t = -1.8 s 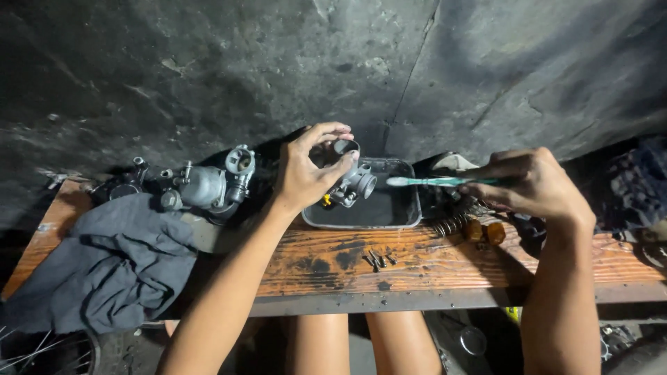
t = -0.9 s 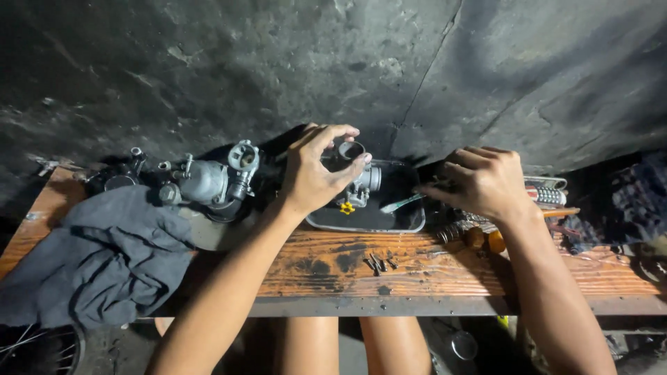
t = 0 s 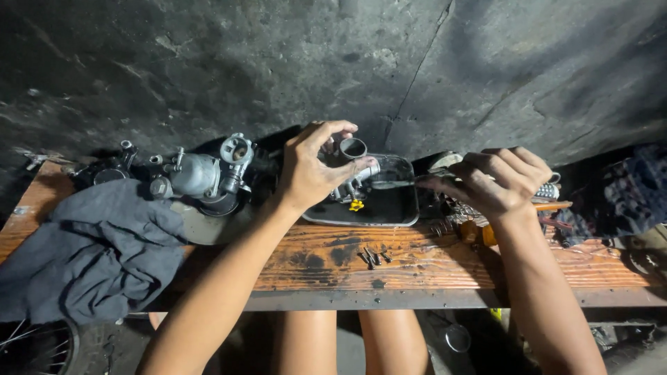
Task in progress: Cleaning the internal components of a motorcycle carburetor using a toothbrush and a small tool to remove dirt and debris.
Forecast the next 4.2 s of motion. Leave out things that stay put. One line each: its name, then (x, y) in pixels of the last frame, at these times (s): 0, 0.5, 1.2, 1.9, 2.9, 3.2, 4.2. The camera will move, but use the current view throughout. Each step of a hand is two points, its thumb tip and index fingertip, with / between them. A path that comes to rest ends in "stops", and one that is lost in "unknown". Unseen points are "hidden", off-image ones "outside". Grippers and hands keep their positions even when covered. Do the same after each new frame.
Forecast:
green and white toothbrush: (419, 182) (417, 182) (414, 190) (419, 174) (420, 172) (418, 173) (418, 167)
right hand: (414, 177)/(468, 181) (428, 174)/(456, 176) (413, 195)/(434, 177) (421, 177)/(448, 173) (423, 175)/(447, 167) (420, 177)/(445, 171) (427, 170)/(452, 169)

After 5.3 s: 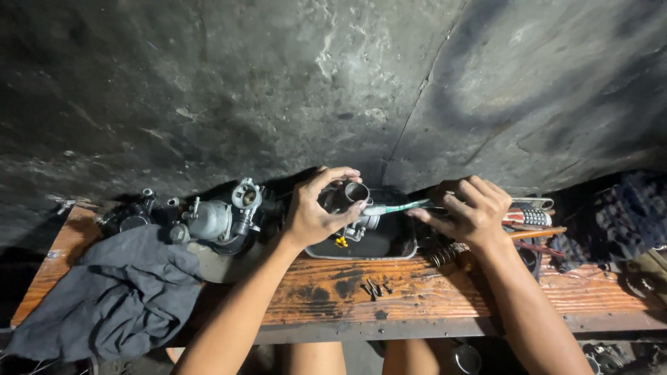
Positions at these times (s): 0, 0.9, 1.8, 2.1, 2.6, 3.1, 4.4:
left hand: (367, 203)/(361, 177) (363, 205)/(360, 179) (361, 204)/(359, 179) (361, 205)/(359, 181) (361, 203)/(357, 179) (361, 201)/(355, 176) (348, 197)/(363, 178)

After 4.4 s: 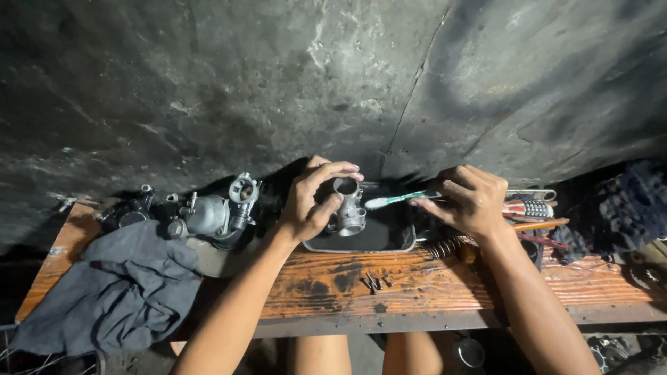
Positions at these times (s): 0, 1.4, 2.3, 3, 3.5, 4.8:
green and white toothbrush: (413, 195) (401, 203) (410, 212) (403, 207) (414, 187) (403, 232)
right hand: (419, 195)/(439, 195) (407, 203)/(427, 198) (417, 214)/(442, 212) (424, 214)/(435, 219) (409, 183)/(428, 182) (415, 241)/(431, 245)

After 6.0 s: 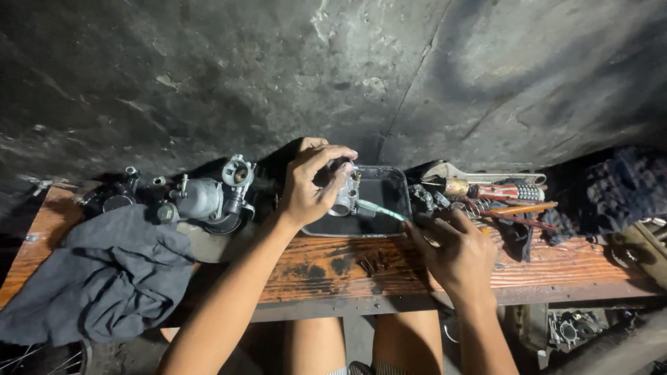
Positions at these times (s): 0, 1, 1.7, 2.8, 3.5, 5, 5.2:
green and white toothbrush: (399, 217) (402, 212) (396, 208) (377, 214) (383, 239) (424, 193) (421, 189)
right hand: (409, 227)/(417, 223) (411, 221)/(424, 220) (409, 233)/(406, 230) (395, 257)/(375, 213) (395, 286)/(381, 242) (440, 199)/(440, 187) (437, 195)/(435, 182)

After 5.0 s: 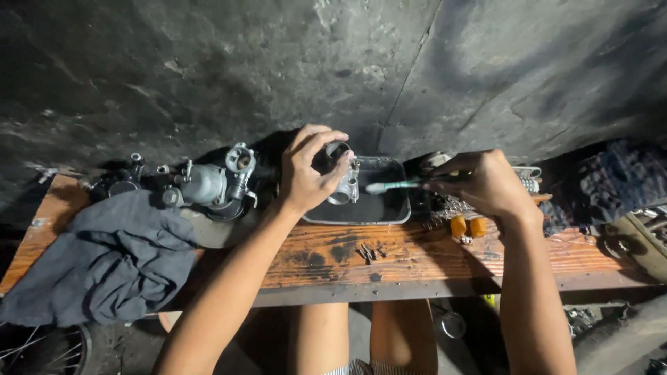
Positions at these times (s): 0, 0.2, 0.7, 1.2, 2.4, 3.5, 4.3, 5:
green and white toothbrush: (418, 183) (415, 181) (409, 184) (410, 188) (411, 182) (418, 182) (408, 170) (409, 176)
left hand: (350, 152)/(345, 141) (350, 153)/(342, 140) (351, 155)/(348, 141) (352, 159)/(350, 146) (345, 165)/(356, 151) (343, 164)/(357, 152) (348, 173)/(364, 163) (354, 165)/(359, 155)
right hand: (433, 189)/(433, 178) (431, 186)/(429, 174) (419, 190)/(423, 179) (421, 194)/(443, 196) (426, 183)/(434, 175) (432, 184)/(442, 178) (425, 178)/(446, 186) (425, 181)/(439, 185)

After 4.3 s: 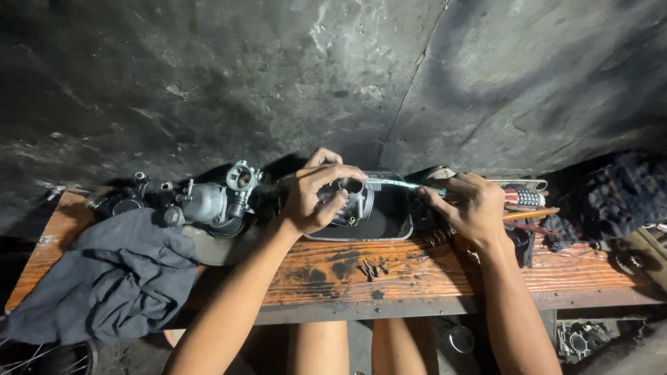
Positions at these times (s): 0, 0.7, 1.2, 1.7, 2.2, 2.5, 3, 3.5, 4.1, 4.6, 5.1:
green and white toothbrush: (411, 185) (412, 191) (421, 198) (421, 200) (409, 211) (414, 207) (416, 207) (425, 189) (420, 185) (418, 187) (426, 197)
left hand: (348, 192)/(364, 182) (354, 184)/(359, 174) (353, 178)/(357, 171) (347, 177)/(355, 171) (348, 178)/(355, 172) (344, 176)/(353, 171) stops
right hand: (428, 194)/(449, 202) (427, 196)/(442, 200) (437, 201)/(458, 205) (437, 202)/(448, 200) (419, 214)/(438, 212) (431, 212)/(454, 211) (430, 210)/(459, 214) (444, 197)/(460, 198) (436, 192)/(451, 195) (435, 196)/(455, 199) (441, 201)/(450, 194)

